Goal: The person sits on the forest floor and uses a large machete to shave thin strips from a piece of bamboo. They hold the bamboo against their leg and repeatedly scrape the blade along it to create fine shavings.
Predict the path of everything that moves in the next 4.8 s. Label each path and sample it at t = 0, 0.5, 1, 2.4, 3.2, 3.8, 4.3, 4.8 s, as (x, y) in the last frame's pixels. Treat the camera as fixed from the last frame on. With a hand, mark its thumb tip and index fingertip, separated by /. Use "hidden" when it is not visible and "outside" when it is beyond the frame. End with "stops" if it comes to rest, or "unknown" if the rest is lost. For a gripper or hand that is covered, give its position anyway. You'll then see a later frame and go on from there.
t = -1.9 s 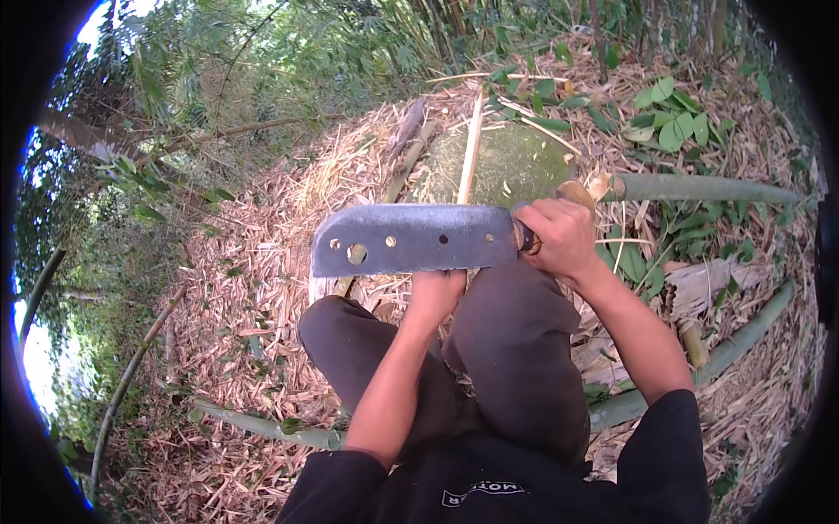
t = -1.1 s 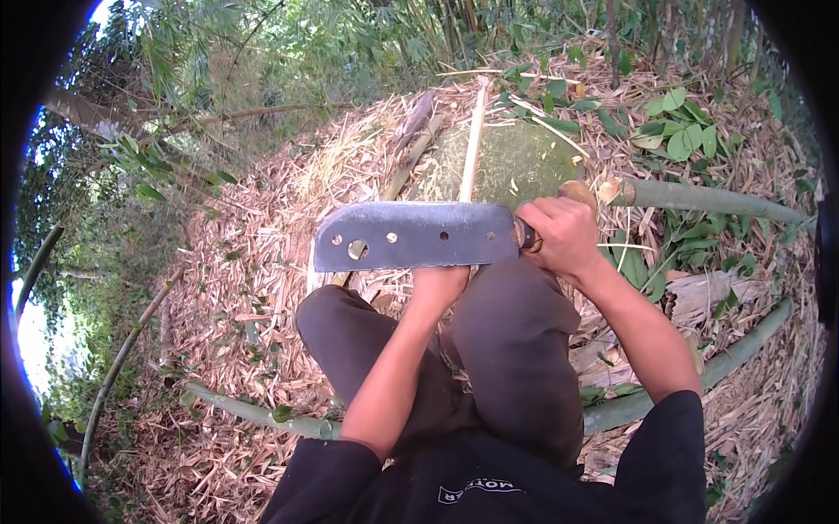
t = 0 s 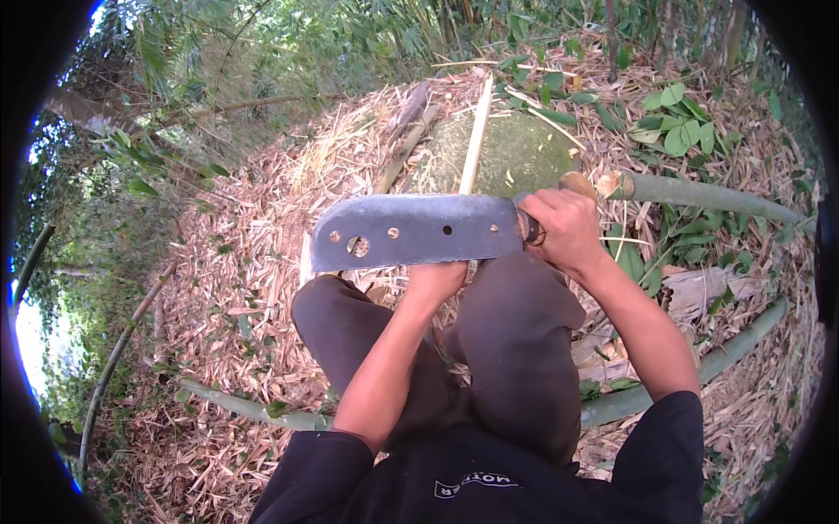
machete with holes in the blade: (446, 231) (458, 224) (460, 223) (463, 218) (491, 79) (346, 253) (356, 262) (349, 258)
thin pale bamboo strip: (471, 168) (464, 183) (450, 280) (474, 176) (274, 232) (346, 215) (349, 226) (345, 219)
left hand: (465, 235)/(466, 218) (464, 248)/(459, 236) (451, 314)/(452, 308) (475, 228)/(473, 222) (285, 259)/(292, 249) (344, 260)/(362, 274) (351, 259)/(360, 263) (352, 269)/(351, 263)
right hand: (527, 228)/(532, 211) (532, 228)/(542, 215) (532, 227)/(540, 215) (536, 227)/(539, 212) (547, 149)/(560, 143) (395, 236)/(395, 221) (402, 248)/(400, 235) (400, 245)/(399, 233)

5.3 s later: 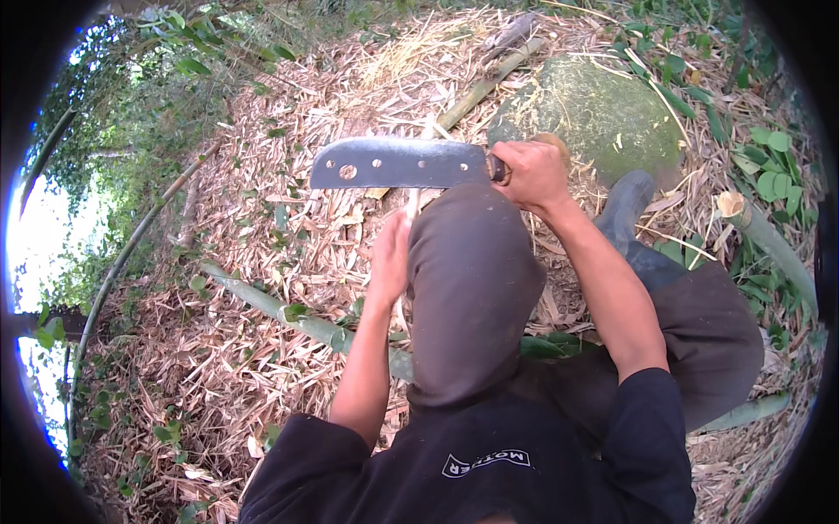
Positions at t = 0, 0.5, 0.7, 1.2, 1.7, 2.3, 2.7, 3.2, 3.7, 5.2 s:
thin pale bamboo strip: (413, 202) (423, 120) (436, 120) (420, 206) (421, 203) (421, 201) (436, 124) (428, 120) (437, 127) (414, 190)
left hand: (405, 221)/(411, 218) (423, 176)/(426, 172) (441, 174)/(438, 163) (422, 236)/(428, 228) (418, 219)/(426, 220) (420, 234)/(423, 226) (421, 172)/(420, 173) (422, 166)/(420, 159) (435, 192)/(430, 184) (430, 213)/(427, 190)
right hand: (489, 175)/(503, 162) (477, 163)/(486, 139) (485, 157)/(495, 147) (479, 158)/(496, 151) (498, 152)/(497, 153) (498, 153)/(496, 154) (491, 150)/(486, 151) (489, 151)/(483, 153) stops

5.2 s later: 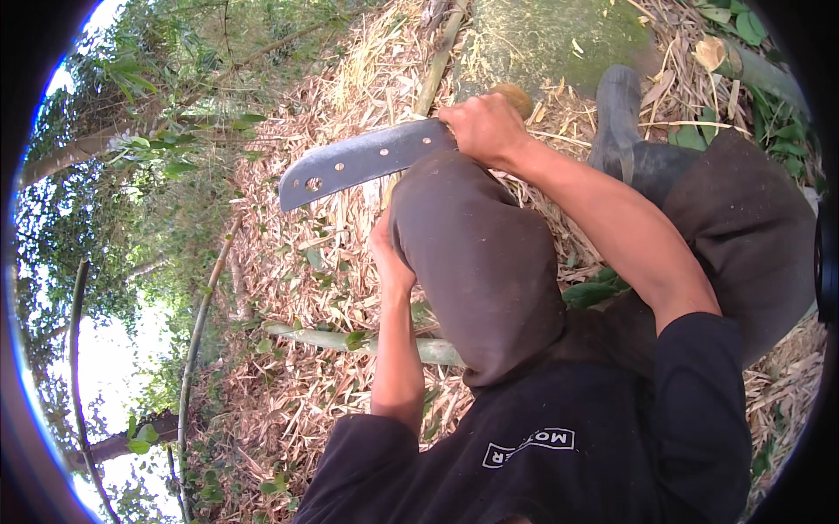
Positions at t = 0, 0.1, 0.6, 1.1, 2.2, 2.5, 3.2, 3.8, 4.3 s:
thin pale bamboo strip: (392, 190) (387, 123) (395, 189) (392, 179) (400, 111) (394, 247) (394, 114) (391, 112) (391, 183)
left hand: (415, 205)/(405, 184) (411, 183)/(403, 164) (421, 203)/(417, 181) (407, 193)/(405, 183) (413, 186)/(411, 172) (400, 265)/(415, 264) (416, 200)/(407, 185) (399, 155)/(400, 152) (401, 217)/(395, 189)

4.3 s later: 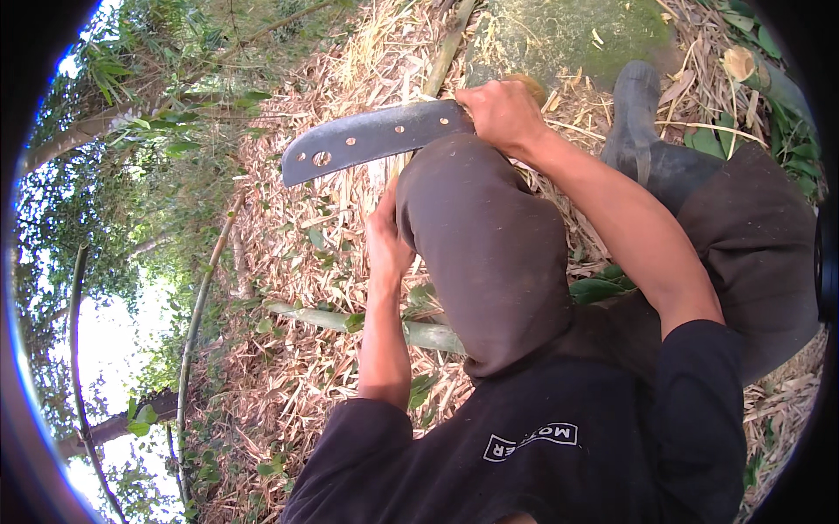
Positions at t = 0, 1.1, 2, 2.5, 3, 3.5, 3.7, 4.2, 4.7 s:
thin pale bamboo strip: (399, 166) (394, 99) (391, 94) (399, 94) (397, 165) (394, 90) (410, 92) (404, 94) (391, 93)
left hand: (408, 202)/(403, 173) (400, 147)/(399, 130) (398, 173)/(397, 160) (405, 141)/(403, 132) (417, 201)/(409, 177) (399, 130)/(394, 125) (418, 159)/(412, 147) (406, 142)/(408, 133) (402, 147)/(396, 135)

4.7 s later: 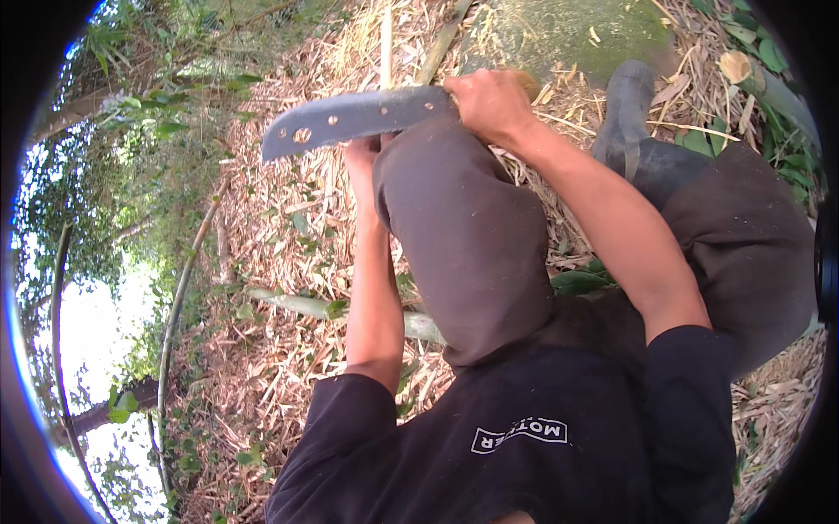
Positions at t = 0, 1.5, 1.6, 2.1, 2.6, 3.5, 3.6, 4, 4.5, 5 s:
machete with holes in the blade: (396, 110) (563, 90) (571, 82) (555, 86) stops
thin pale bamboo strip: (387, 76) outside outside outside outside (498, 10) (500, 12) (508, 18) (516, 34) (516, 45)
left hand: (395, 130)/(389, 119) outside outside (491, 10)/(494, 6) (484, 11)/(487, 12) (505, 33)/(503, 30) (507, 35)/(506, 33) (511, 47)/(508, 44) (511, 63)/(511, 61) (511, 73)/(508, 59)
right hand: (457, 93)/(449, 93) (558, 110)/(593, 114) (577, 77)/(608, 87) outside outside outside outside outside outside outside

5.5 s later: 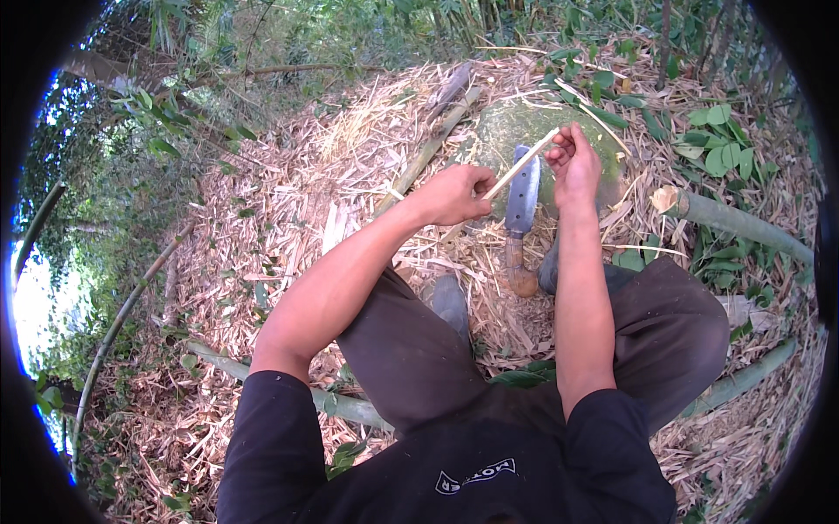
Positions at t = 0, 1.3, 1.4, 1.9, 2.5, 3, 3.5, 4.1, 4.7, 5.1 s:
machete with holes in the blade: (519, 220) (519, 220) (519, 220) (519, 220) (519, 220) (519, 220) (519, 220) (524, 217) (410, 190) (383, 194)
thin pale bamboo strip: (497, 187) (482, 186) (481, 186) (485, 189) (488, 168) (493, 165) (441, 181) (437, 160) (377, 230) (396, 241)
left hand: (487, 205)/(485, 194) (496, 171)/(493, 186) (493, 170)/(491, 187) (496, 178)/(498, 190) (494, 168)/(493, 179) (498, 167)/(494, 178) (466, 126)/(475, 154) (449, 143)/(458, 143) (382, 181)/(397, 201) (393, 216)/(407, 213)
right hand: (573, 126)/(562, 126) (547, 125)/(537, 126) (548, 125)/(537, 126) (551, 124)/(545, 135) (542, 123)/(537, 136) (533, 125)/(531, 140) (525, 198)/(543, 193) (511, 236)/(527, 241) (465, 204)/(475, 188) (425, 209)/(434, 200)

